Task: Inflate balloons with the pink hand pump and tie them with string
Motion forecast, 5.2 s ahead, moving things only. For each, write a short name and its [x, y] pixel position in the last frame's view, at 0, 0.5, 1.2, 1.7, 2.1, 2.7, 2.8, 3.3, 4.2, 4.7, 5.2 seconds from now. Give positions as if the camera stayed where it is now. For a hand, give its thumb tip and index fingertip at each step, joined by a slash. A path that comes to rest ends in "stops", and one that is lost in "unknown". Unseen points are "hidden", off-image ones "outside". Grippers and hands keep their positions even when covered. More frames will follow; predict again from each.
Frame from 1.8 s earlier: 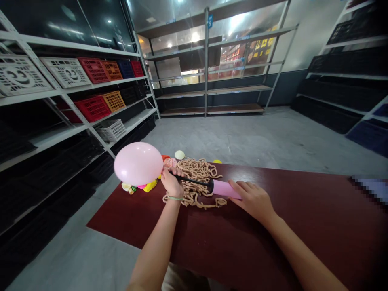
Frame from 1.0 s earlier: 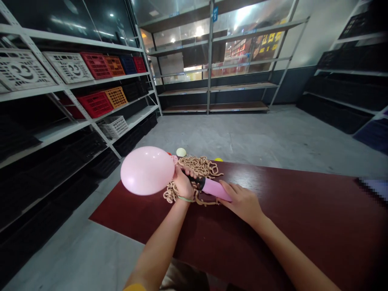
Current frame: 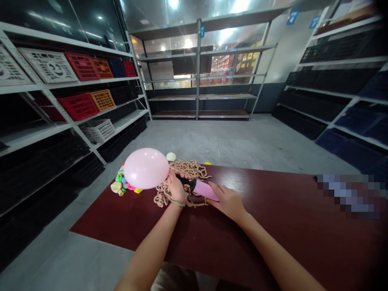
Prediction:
pink balloon: [146, 168] [137, 173] [154, 152] [194, 155] [217, 164] [227, 162] [230, 161] [233, 162] [196, 162] [198, 163] [200, 164]
pink hand pump: [203, 189] [212, 183] [209, 186] [214, 187] stops
piece of beige string: [198, 205] [198, 205] [198, 205] [198, 205] [198, 205] [198, 205] [198, 205] [198, 205] [193, 195] [191, 172] [169, 142]
left hand: [174, 168]/[178, 174] [161, 166]/[167, 171] [174, 164]/[178, 172] [199, 179]/[194, 190] [210, 191]/[206, 197] [213, 185]/[211, 195] [211, 183]/[209, 195] [213, 182]/[212, 187] [181, 176]/[182, 179] [183, 177]/[186, 181] [184, 178]/[185, 181]
right hand: [208, 198]/[208, 183] [216, 192]/[219, 179] [217, 193]/[216, 179] [221, 191]/[211, 183] [214, 190]/[204, 185] [221, 185]/[214, 174] [222, 185]/[215, 174] [222, 186]/[215, 178] [206, 198]/[203, 197] [200, 159]/[196, 157] [174, 124]/[178, 122]

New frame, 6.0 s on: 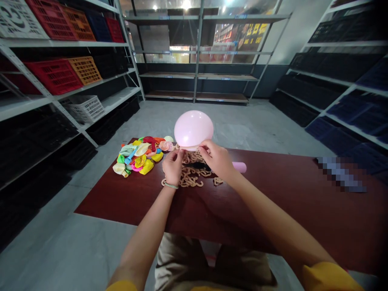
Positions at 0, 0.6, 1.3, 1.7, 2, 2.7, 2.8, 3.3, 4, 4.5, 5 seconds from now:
pink balloon: [193, 129] [179, 126] [183, 132] [182, 132] [192, 133] [188, 136] [188, 135] [189, 137] [190, 135] [190, 136] [181, 133]
piece of beige string: [189, 147] [182, 149] [186, 147] [186, 146] [190, 150] [195, 152] [195, 152] [196, 156] [182, 152] [182, 154] [180, 148]
left hand: [182, 151]/[185, 154] [179, 149]/[180, 151] [178, 147]/[177, 152] [177, 148]/[176, 151] [182, 153]/[184, 150] [193, 156]/[192, 160] [192, 154]/[191, 160] [198, 162]/[196, 164] [189, 154]/[190, 165] [191, 157]/[191, 165] [183, 148]/[181, 154]
right hand: [200, 149]/[199, 149] [188, 146]/[188, 147] [196, 144]/[195, 144] [195, 145]/[194, 145] [197, 145]/[194, 146] [198, 143]/[197, 143] [199, 144]/[199, 142] [194, 149]/[195, 147] [194, 151]/[185, 146] [194, 147]/[190, 148] [198, 143]/[197, 147]

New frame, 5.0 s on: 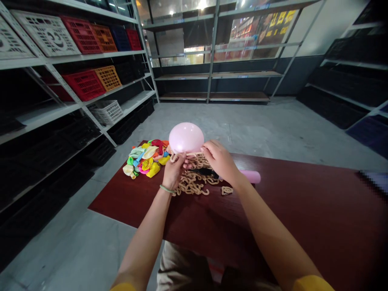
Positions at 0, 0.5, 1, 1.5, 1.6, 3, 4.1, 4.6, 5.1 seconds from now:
pink balloon: [186, 138] [194, 139] [193, 139] [190, 138] [186, 138] [189, 139] [189, 138] [190, 138] [190, 135]
left hand: [187, 154]/[186, 160] [196, 161]/[195, 162] [193, 162]/[192, 162] [187, 160]/[186, 158] [187, 160]/[185, 157] [187, 158]/[186, 157] [186, 157]/[186, 158] [182, 155]/[182, 157] [187, 156]/[186, 155]
right hand: [203, 149]/[202, 153] [197, 157]/[194, 159] [197, 160]/[196, 161] [193, 159]/[193, 162] [192, 158]/[192, 162] [201, 153]/[200, 156] [197, 154]/[196, 157] [201, 153]/[198, 156] [209, 146]/[208, 140]

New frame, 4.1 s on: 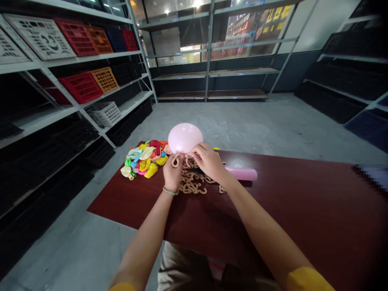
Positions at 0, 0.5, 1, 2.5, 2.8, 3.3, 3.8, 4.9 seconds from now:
yellow printed balloon: [152, 171] [152, 171] [152, 171] [152, 171] [151, 170] [161, 168] [191, 169] [179, 159]
left hand: [183, 157]/[183, 157] [178, 155]/[178, 157] [183, 156]/[183, 155] [149, 171]/[148, 167] [148, 170]/[147, 170] [155, 165]/[154, 165] [184, 159]/[184, 159] [182, 161]/[183, 157]
right hand: [193, 154]/[193, 156] [198, 152]/[195, 156] [204, 145]/[204, 139] [177, 176]/[174, 177] [176, 181]/[174, 182] [185, 176]/[182, 173] [202, 175]/[202, 177] [202, 171]/[198, 166]

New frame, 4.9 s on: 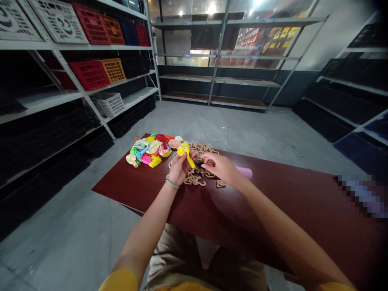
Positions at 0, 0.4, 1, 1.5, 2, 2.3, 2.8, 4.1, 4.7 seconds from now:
pink hand pump: [241, 172] [222, 169] [224, 171] [221, 172] [221, 171] [220, 172] [228, 166] [217, 169] [217, 166]
yellow printed balloon: [185, 151] [181, 149] [176, 149] [176, 148] [181, 148] [182, 148] [188, 146] [140, 141] [147, 143]
left hand: [187, 153]/[188, 151] [187, 153]/[185, 150] [184, 152]/[179, 151] [188, 154]/[179, 150] [193, 156]/[184, 149] [195, 158]/[185, 149] [196, 150]/[197, 151] [161, 143]/[163, 148] [162, 142]/[164, 149]
right hand: [205, 164]/[202, 159] [225, 174]/[223, 162] [227, 178]/[225, 163] [223, 178]/[221, 164] [222, 178]/[221, 164] [221, 178]/[220, 164] [224, 173]/[228, 162] [221, 180]/[222, 170] [225, 176]/[225, 165]

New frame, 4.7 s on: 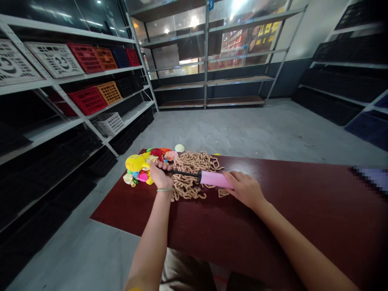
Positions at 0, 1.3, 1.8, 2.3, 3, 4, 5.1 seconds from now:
yellow printed balloon: [136, 163] [160, 156] [135, 140] [159, 158] [153, 156] [158, 163] [142, 160]
left hand: [153, 159]/[156, 165] [185, 158]/[185, 166] [157, 141]/[159, 147] [182, 155]/[183, 163] [180, 158]/[183, 166] [176, 157]/[183, 166] [171, 157]/[177, 162]

